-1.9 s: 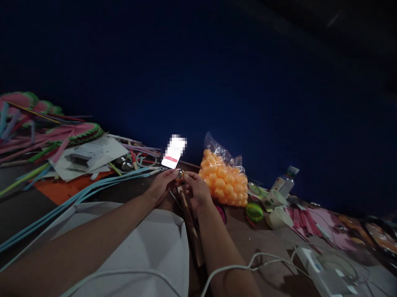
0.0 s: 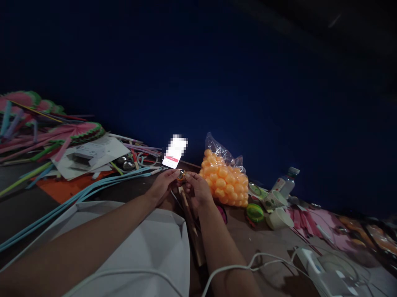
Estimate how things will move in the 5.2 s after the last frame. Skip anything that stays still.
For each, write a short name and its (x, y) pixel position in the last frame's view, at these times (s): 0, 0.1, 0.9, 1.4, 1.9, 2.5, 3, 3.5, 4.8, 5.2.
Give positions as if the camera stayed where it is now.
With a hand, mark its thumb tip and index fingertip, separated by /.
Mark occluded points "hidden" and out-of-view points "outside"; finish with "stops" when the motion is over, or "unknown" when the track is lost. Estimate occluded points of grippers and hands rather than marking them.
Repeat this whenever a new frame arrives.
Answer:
small orange ball with silver bell: (182, 174) (182, 175) (182, 175) (181, 175) (182, 176) (182, 176) (182, 176) (179, 173) (174, 172) (174, 172)
wooden-handled hammer: (190, 219) (190, 219) (190, 219) (190, 219) (190, 219) (190, 219) (190, 219) (190, 218) (191, 207) (190, 210)
left hand: (181, 172)/(183, 174) (181, 172)/(183, 174) (181, 172)/(183, 173) (181, 172)/(183, 173) (182, 172)/(183, 175) (182, 174)/(184, 174) (181, 172)/(183, 175) (177, 170)/(178, 171) (170, 167)/(171, 170) (172, 168)/(171, 170)
right hand: (185, 175)/(186, 175) (186, 175)/(186, 175) (185, 175)/(186, 175) (185, 175)/(186, 177) (184, 176)/(186, 177) (184, 177)/(187, 178) (190, 172)/(189, 175) (187, 211)/(185, 204) (186, 196)/(185, 194) (187, 197)/(185, 196)

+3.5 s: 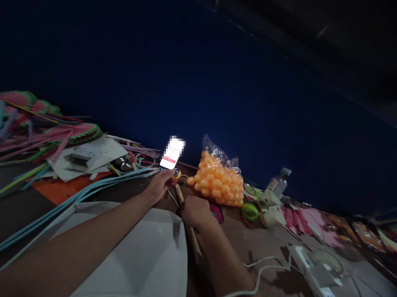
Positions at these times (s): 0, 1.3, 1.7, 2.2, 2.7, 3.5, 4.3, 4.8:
small orange ball with silver bell: (177, 174) (172, 173) (172, 174) (172, 172) (169, 172) (169, 174) (168, 172) (166, 169)
wooden-handled hammer: (188, 218) (189, 207) (188, 209) (188, 207) (186, 212) (187, 211) (188, 209) (186, 208)
left hand: (175, 171)/(176, 173) (168, 168)/(169, 171) (170, 169)/(169, 171) (167, 167)/(169, 170) (166, 167)/(168, 170) (166, 168)/(168, 170) (166, 169)/(168, 169) (161, 167)/(166, 167)
right hand: (185, 211)/(182, 205) (184, 196)/(183, 195) (184, 197)/(183, 197) (185, 197)/(183, 196) (184, 199)/(183, 201) (185, 198)/(183, 199) (186, 196)/(184, 197) (184, 202)/(187, 200)

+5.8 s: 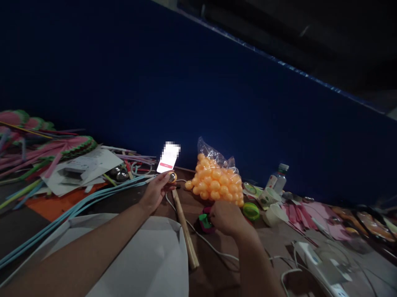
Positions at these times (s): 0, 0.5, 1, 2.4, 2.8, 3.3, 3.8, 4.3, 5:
right hand: (216, 215)/(215, 219) (211, 213)/(210, 215) (214, 217)/(210, 220) (214, 220)/(210, 220) (214, 221)/(210, 221) (214, 220)/(210, 220) (216, 221)/(212, 221) (220, 221)/(214, 222) (216, 198)/(215, 199)

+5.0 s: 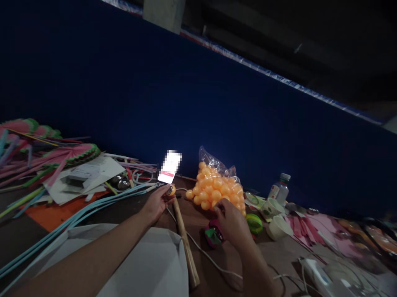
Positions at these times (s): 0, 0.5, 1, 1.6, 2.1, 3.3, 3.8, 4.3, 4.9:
right hand: (217, 208)/(216, 210) (190, 180)/(188, 180) (189, 181)/(188, 182) (179, 185)/(180, 186) (178, 187)/(179, 187) (178, 188)/(179, 190) stops

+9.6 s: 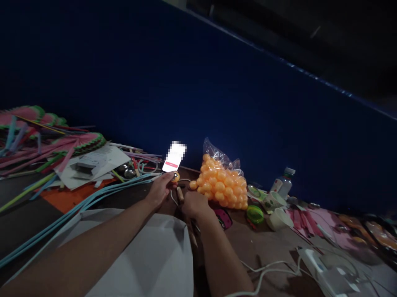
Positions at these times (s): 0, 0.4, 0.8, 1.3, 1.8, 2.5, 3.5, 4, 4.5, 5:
wooden-handled hammer: (189, 221) (191, 215) (193, 210) (191, 213) (193, 214) (198, 213) (191, 224) stops
right hand: (181, 207)/(183, 203) (179, 203)/(179, 198) (189, 190)/(186, 195) (184, 191)/(180, 200) (187, 191)/(182, 200) (192, 190)/(186, 195) (187, 203)/(189, 205) (215, 207)/(214, 212) unknown

